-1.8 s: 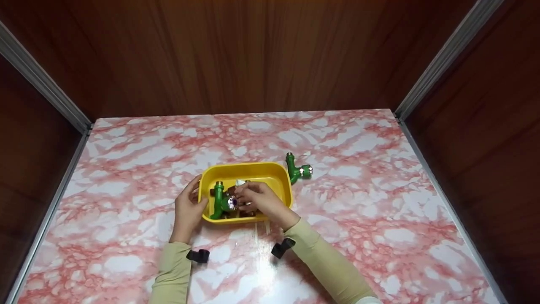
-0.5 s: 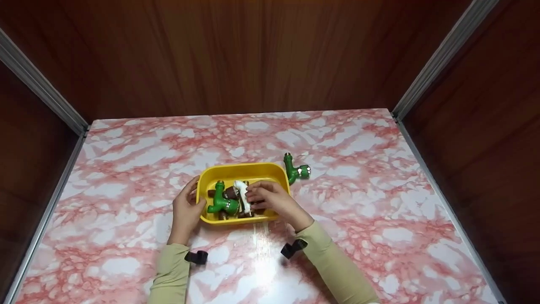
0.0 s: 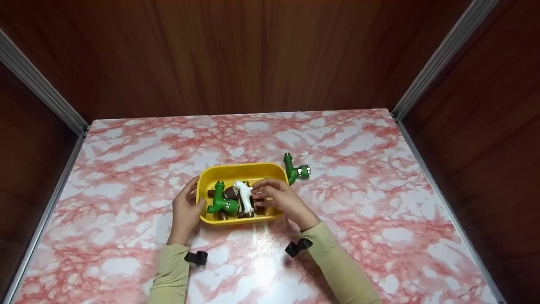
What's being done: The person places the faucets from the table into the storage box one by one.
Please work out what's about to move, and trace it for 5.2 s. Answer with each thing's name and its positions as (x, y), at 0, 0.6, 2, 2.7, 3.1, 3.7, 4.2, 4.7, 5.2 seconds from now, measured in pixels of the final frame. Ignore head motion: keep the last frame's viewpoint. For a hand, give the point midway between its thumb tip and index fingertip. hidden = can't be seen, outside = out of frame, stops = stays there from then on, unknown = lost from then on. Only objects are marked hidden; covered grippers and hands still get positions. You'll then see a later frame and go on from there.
right hand: (260, 185) (269, 182) (292, 180) (303, 179) (308, 178) (317, 176) (323, 173) (328, 172) (328, 172)

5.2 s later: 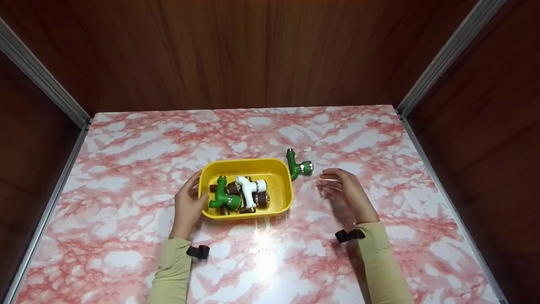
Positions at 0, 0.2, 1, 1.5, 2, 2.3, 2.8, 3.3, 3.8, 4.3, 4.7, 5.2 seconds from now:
right hand: (332, 168) (331, 168) (329, 163) (326, 161) (325, 159) (324, 159) (322, 159) (319, 161) (316, 162) (314, 162) stops

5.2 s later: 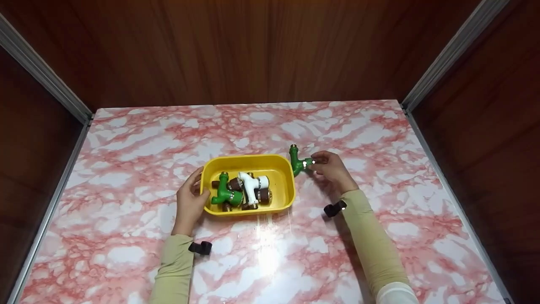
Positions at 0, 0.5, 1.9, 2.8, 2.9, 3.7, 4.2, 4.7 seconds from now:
green faucet: (300, 164) (301, 164) (305, 168) (310, 172) (311, 173) (319, 175) stops
right hand: (313, 159) (316, 160) (319, 160) (326, 166) (327, 166) (336, 169) stops

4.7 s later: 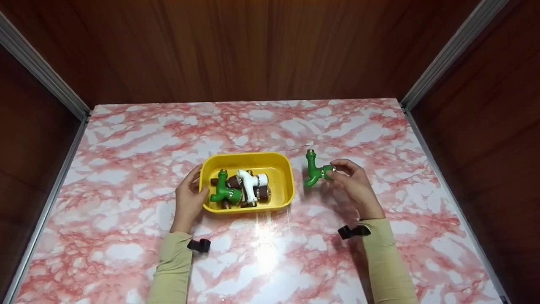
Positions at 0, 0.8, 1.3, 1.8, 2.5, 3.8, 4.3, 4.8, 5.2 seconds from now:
green faucet: (316, 171) (308, 172) (298, 174) (292, 176) (286, 176) (269, 181) (267, 182) (265, 182) (263, 184)
right hand: (333, 166) (325, 166) (316, 168) (310, 170) (304, 170) (287, 173) (285, 174) (283, 174) (280, 175)

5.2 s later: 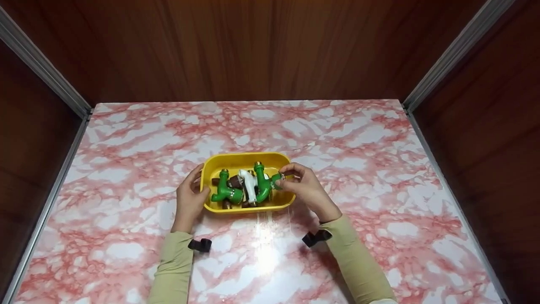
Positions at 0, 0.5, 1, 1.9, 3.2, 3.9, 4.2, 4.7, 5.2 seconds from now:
right hand: (282, 176) (278, 178) (277, 180) (276, 181) (279, 169) (278, 169) (280, 170) (287, 168) (293, 170)

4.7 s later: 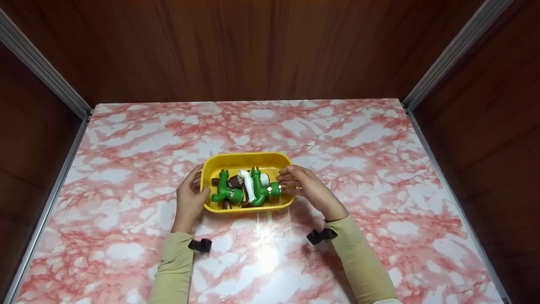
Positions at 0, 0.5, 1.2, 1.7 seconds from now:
right hand: (287, 168) (292, 169) (309, 177) (314, 180)

